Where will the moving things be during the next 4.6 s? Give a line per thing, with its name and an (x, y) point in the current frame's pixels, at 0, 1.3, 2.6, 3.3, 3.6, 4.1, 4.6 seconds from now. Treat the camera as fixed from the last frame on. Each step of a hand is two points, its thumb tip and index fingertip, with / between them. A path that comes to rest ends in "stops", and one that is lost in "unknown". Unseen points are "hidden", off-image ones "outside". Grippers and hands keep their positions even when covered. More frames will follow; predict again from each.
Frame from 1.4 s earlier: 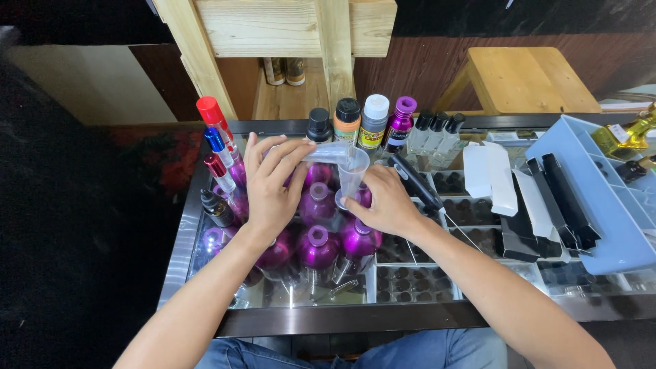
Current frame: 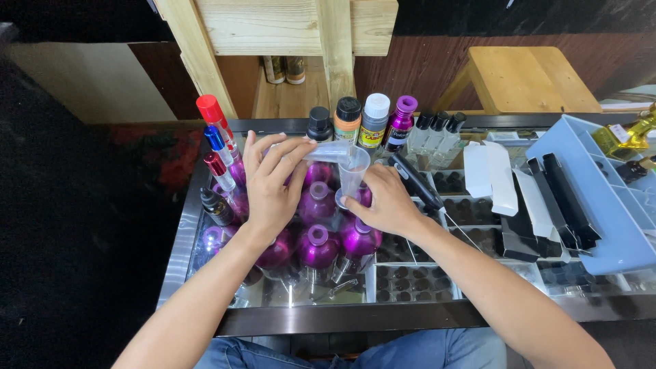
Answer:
left hand: (308, 158)/(314, 144) (306, 156)/(315, 143) (304, 156)/(316, 144) (304, 156)/(316, 144) (311, 159)/(316, 143) (322, 173)/(312, 145) (319, 177)/(312, 150)

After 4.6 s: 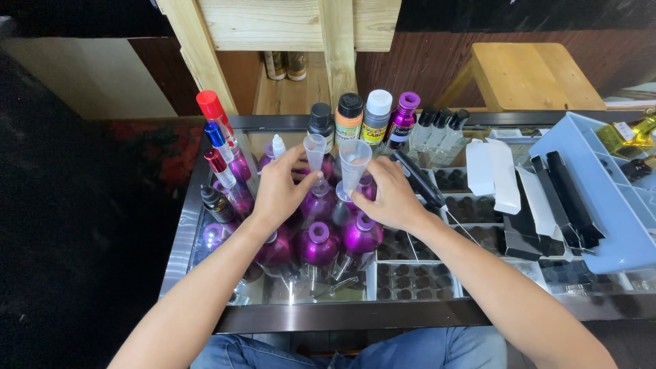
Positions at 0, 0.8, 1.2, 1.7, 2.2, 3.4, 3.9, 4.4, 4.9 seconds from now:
large clear plastic measuring cylinder: (353, 170) (352, 171) (344, 174) (344, 177) (340, 181) (332, 199) stops
black handheld electric mixer: (420, 181) (420, 181) (420, 181) (409, 169) (409, 166) (407, 151) stops
left hand: (321, 174)/(313, 146) (313, 180)/(308, 176) (346, 192)/(340, 161) (343, 188)/(343, 154) (336, 182)/(347, 155) (332, 190)/(349, 192) stops
right hand: (351, 197)/(353, 175) (354, 196)/(355, 178) (349, 198)/(351, 183) (408, 168)/(421, 162) (406, 140)/(405, 153) (431, 132)/(416, 132) stops

